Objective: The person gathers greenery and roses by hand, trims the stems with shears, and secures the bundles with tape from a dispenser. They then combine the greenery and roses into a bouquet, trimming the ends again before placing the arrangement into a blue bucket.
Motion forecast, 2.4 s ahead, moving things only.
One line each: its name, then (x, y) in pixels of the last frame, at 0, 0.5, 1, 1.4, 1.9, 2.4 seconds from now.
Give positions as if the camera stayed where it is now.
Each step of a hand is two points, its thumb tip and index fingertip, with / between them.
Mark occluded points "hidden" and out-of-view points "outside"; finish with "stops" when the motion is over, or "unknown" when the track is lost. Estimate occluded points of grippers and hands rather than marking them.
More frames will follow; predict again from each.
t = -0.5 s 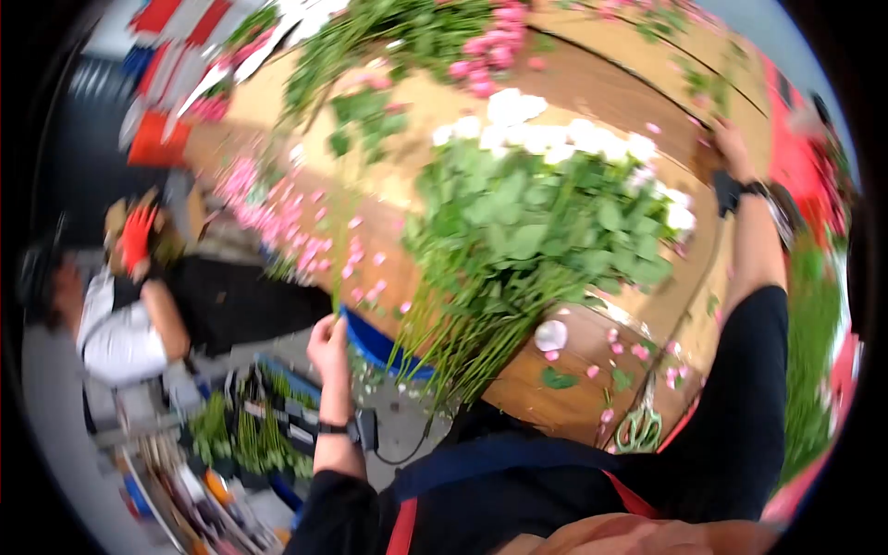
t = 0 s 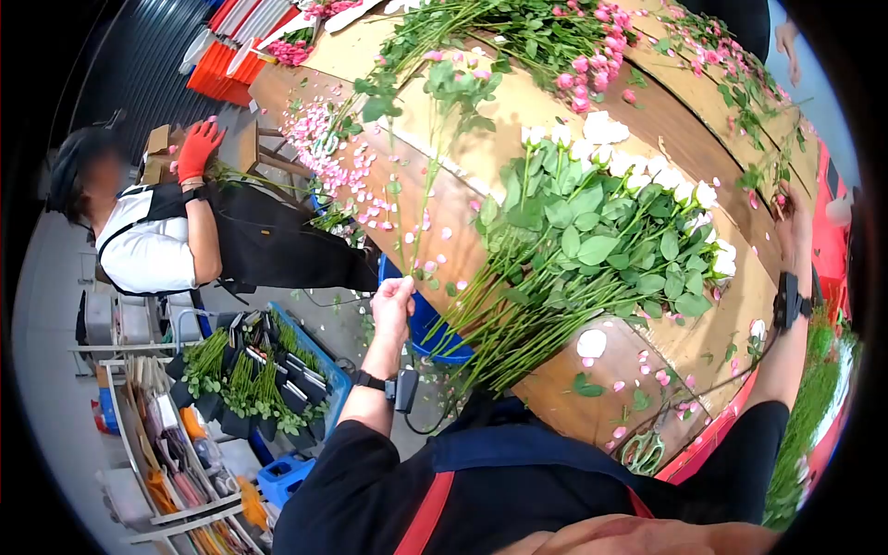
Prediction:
bunch of pink spray rose stems: (433, 164) (432, 147) (460, 157) (452, 162) (442, 144) (473, 160)
loose leafy rose stem: (777, 155) (777, 155) (777, 155) (776, 128) (777, 224) (770, 180)
left hand: (409, 279)/(409, 284) (398, 279)/(398, 285) (420, 287)/(419, 294) (422, 288)/(420, 293) (406, 296)/(408, 299) (427, 313)/(425, 319)
right hand: (790, 187)/(782, 183) (756, 257)/(753, 261) (761, 150)/(766, 144) (776, 143)/(776, 145) (805, 226)/(800, 241) (751, 206)/(779, 223)

